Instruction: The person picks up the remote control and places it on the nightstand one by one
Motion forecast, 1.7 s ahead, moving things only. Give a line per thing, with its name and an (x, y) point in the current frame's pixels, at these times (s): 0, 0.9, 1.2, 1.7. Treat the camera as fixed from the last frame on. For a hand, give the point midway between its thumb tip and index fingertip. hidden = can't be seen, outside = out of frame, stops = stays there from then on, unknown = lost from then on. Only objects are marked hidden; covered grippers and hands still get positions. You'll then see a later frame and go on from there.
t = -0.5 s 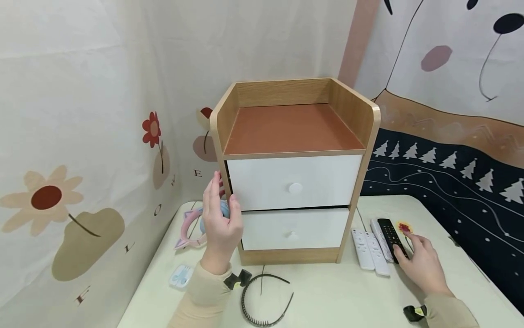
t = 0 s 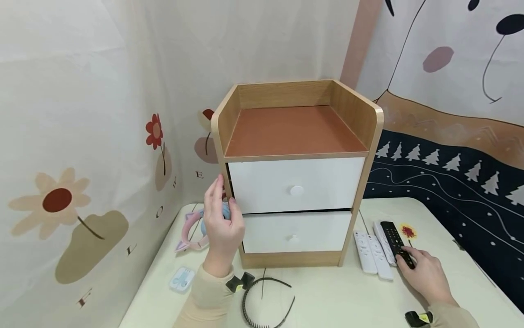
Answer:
black remote control: (397, 244) (400, 244) (402, 240) (395, 212)
right hand: (397, 252) (401, 258) (404, 253) (400, 235)

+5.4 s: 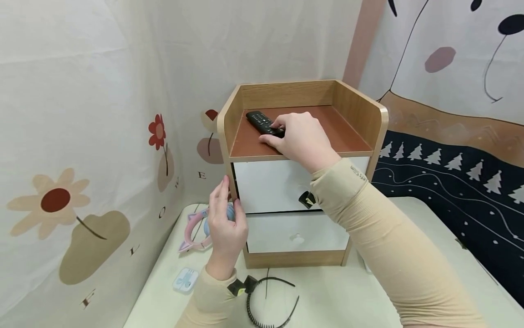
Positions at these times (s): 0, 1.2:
right hand: (259, 135) (287, 123)

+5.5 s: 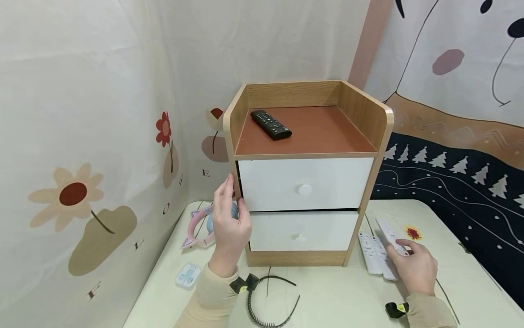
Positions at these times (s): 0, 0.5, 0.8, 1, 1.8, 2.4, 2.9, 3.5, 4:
slim white remote control: (392, 237) (389, 216) (392, 202) (395, 185) (409, 135) (365, 132) (328, 138) (309, 132) (296, 125)
right hand: (388, 245) (385, 227) (386, 213) (390, 198) (408, 154) (368, 149) (329, 149) (307, 140) (294, 134)

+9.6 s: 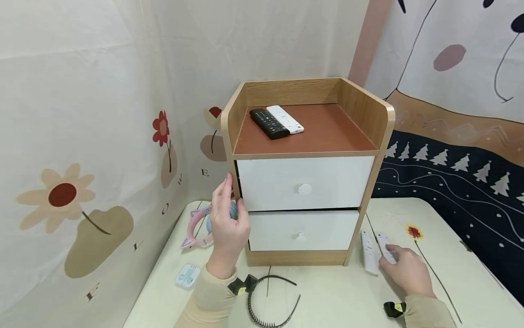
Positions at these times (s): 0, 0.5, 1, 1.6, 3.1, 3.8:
white remote control with red button: (386, 249) (389, 231) (392, 196) (402, 158) (328, 120) (314, 126)
right hand: (379, 253) (382, 237) (385, 206) (397, 171) (331, 133) (315, 128)

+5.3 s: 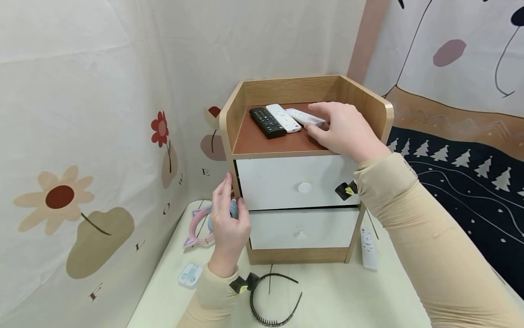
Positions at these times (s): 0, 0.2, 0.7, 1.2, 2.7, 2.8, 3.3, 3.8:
right hand: (301, 115) (305, 114) (357, 150) (378, 200) (364, 245) (364, 244) (366, 247) (368, 246)

